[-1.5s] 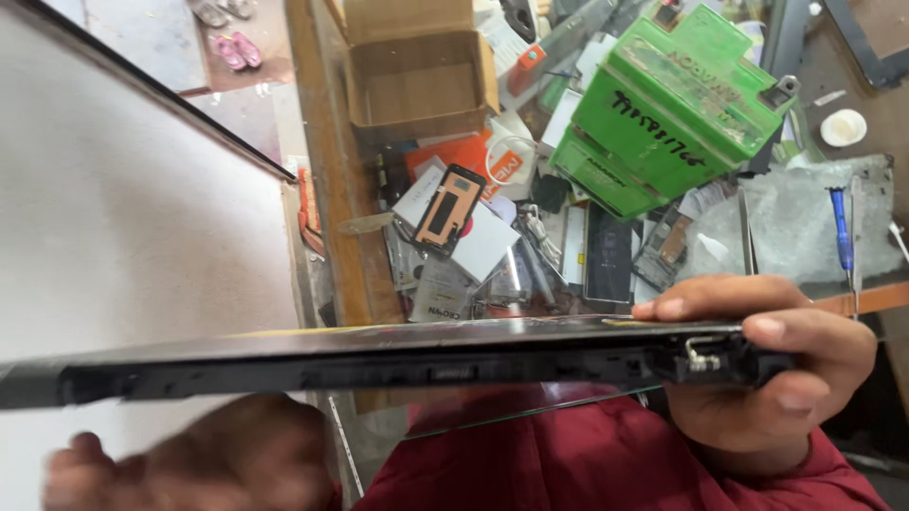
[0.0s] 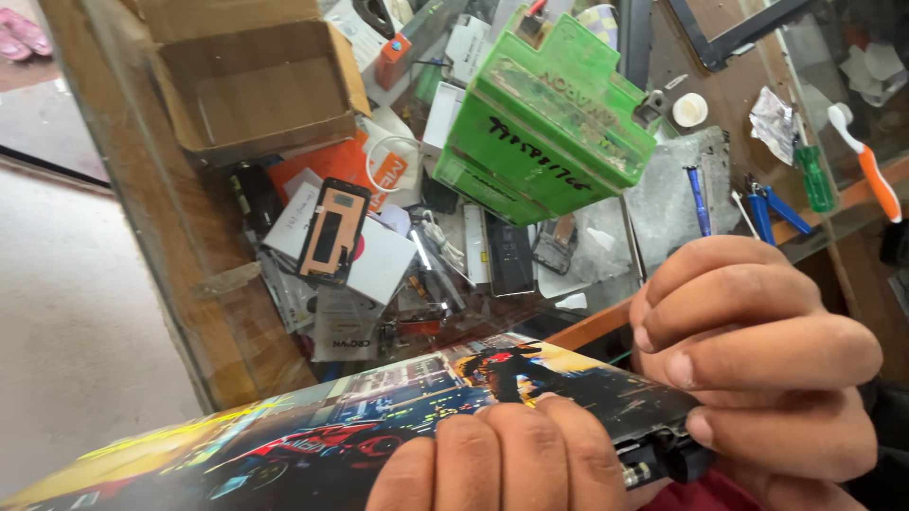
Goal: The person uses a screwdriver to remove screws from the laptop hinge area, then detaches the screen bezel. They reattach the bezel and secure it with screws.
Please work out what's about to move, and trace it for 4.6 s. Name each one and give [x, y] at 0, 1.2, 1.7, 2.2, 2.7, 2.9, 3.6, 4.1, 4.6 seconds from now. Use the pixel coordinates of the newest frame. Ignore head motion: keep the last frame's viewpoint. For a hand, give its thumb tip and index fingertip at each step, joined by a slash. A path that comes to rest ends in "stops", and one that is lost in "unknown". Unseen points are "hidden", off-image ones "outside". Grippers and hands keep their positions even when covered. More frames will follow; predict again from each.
black HP laptop: [369, 447] [234, 447] [232, 427] [195, 461] [251, 417] [357, 318] [308, 324] [316, 297] [308, 299]
left hand: [540, 382]/[532, 420] [543, 353]/[539, 367] [518, 304]/[513, 326] [669, 404]/[514, 385] outside outside [36, 285]/[48, 286] [114, 217]/[113, 181] [88, 189]/[152, 166]
right hand: [751, 492]/[711, 411] [665, 395]/[677, 412] [662, 322]/[701, 296] [674, 422]/[658, 340] [611, 370]/[562, 297] [610, 336]/[569, 266] [513, 304]/[504, 286] [501, 285]/[518, 305] [318, 471]/[367, 387]

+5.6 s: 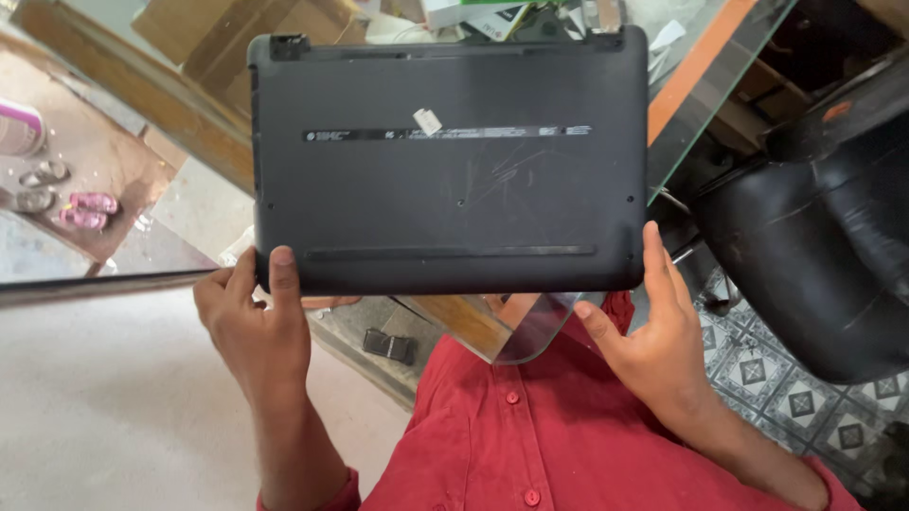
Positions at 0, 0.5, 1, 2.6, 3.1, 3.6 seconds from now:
black HP laptop: [452, 168] [463, 171] [475, 169] [453, 118] [452, 117] [459, 124]
left hand: [290, 248]/[252, 249] [273, 257]/[257, 250] [176, 270]/[223, 251] [492, 289]/[481, 285] stops
right hand: [578, 308]/[658, 224] [589, 313]/[673, 226] [633, 290]/[657, 247] unknown

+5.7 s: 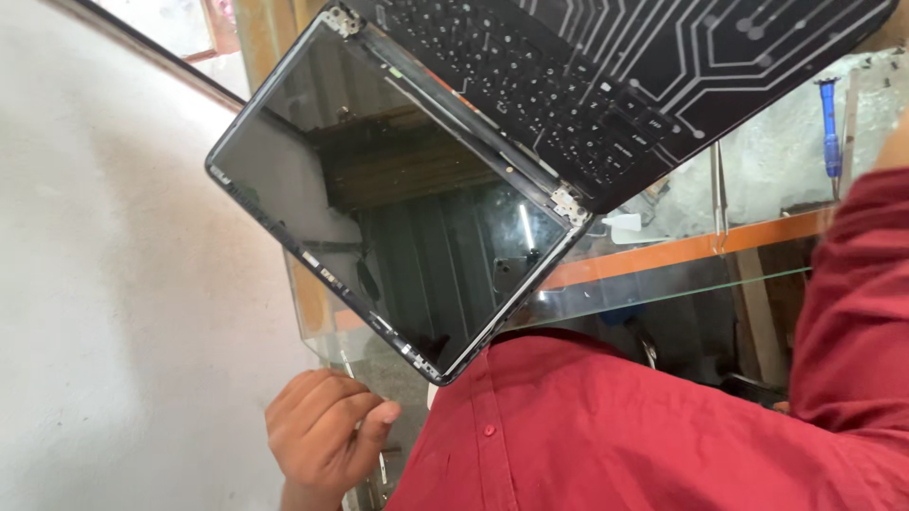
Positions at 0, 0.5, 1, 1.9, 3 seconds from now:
black screen bezel: hidden hidden hidden [347, 336] [392, 215]
left hand: [404, 394]/[376, 401] [336, 355]/[303, 352] outside/[83, 143] [222, 177]/[242, 162] [290, 50]/[295, 37]

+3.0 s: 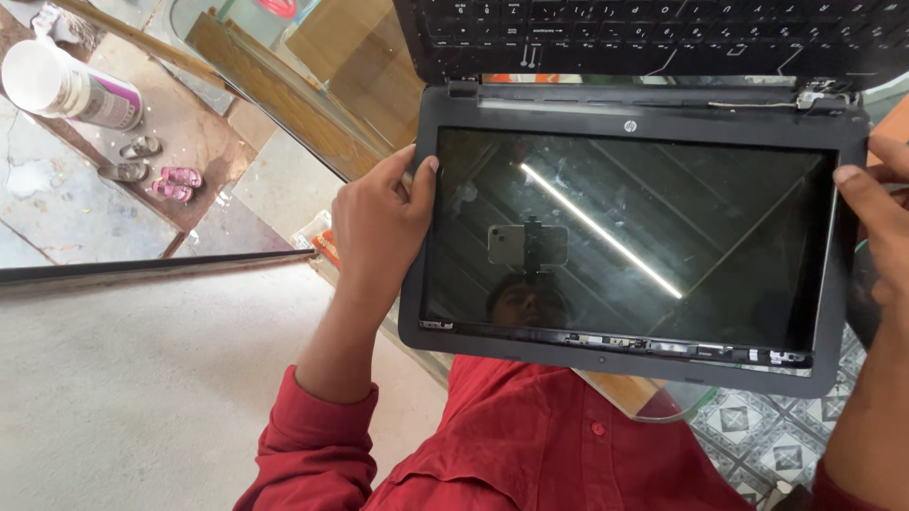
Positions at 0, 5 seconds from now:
black screen bezel: [632, 241] [659, 280]
left hand: [433, 159]/[416, 145] [392, 129]/[380, 124]
right hand: [844, 156]/[873, 123] [749, 248]/[775, 219]

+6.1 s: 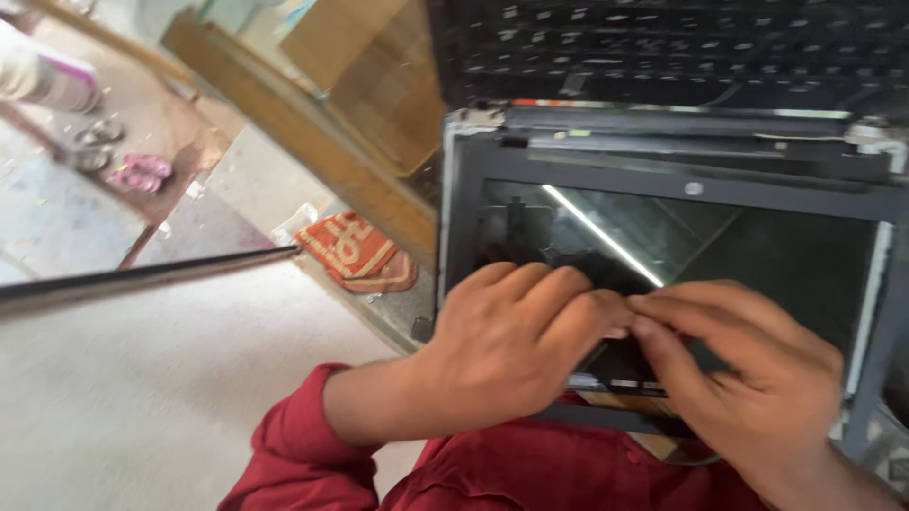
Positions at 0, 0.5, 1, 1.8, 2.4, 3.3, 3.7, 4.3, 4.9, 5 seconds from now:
small metal screw: [629, 304] [616, 357] hidden hidden [437, 255] [363, 320] [351, 307] [348, 276] [401, 257] [408, 255]
left hand: [610, 323]/[608, 306] [592, 366]/[604, 348] [577, 424]/[595, 394] [433, 223]/[448, 206] [418, 234]/[425, 208] [345, 297]/[342, 271] [323, 282]/[318, 265] [323, 263]/[325, 245] [349, 240]/[372, 217] [368, 237]/[385, 216]
right hand: [641, 316]/[650, 292] [628, 357]/[620, 348] [628, 359]/[598, 367] [511, 336]/[494, 332] [458, 278]/[471, 277] [387, 343]/[402, 331] [377, 329]/[375, 315] [367, 291]/[378, 293] [414, 290]/[414, 283] [422, 289]/[422, 281]

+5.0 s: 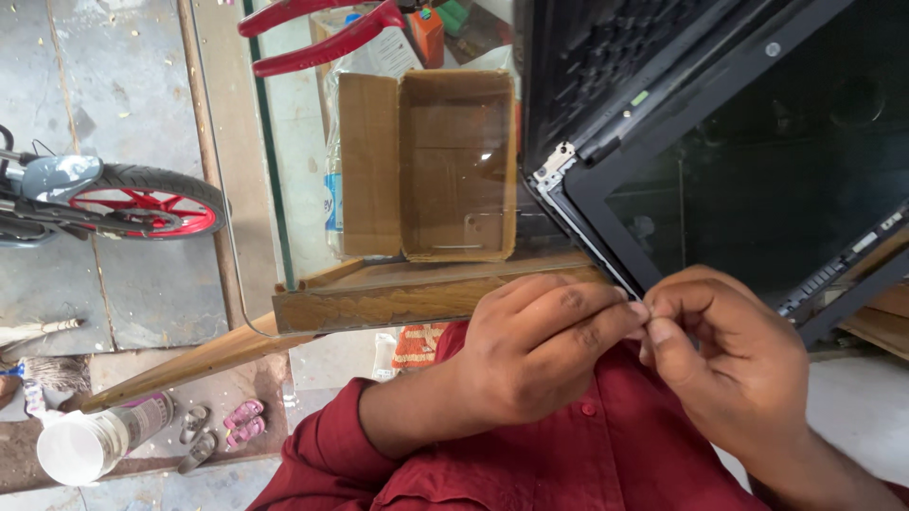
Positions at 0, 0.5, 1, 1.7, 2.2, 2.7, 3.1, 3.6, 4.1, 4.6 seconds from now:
black screen bezel: [753, 185] [753, 185] [753, 185] [753, 185] [810, 156] [827, 157] [823, 131] [823, 131] [815, 127] [776, 135]
small metal screw: [643, 311] [682, 324] [647, 330] [439, 178] [464, 170] stops
left hand: [619, 329]/[639, 303] [673, 332]/[675, 312] [634, 341]/[636, 332] [421, 178]/[429, 167] [481, 239]/[481, 226] [653, 291]/[595, 271] [649, 279]/[593, 258] [641, 283]/[586, 268] [637, 269]/[580, 261] [722, 88]/[680, 88]
right hand: [659, 324]/[652, 318] [696, 335]/[688, 329] [656, 340]/[668, 324] [858, 295]/[869, 285] outside outside outside outside outside outside

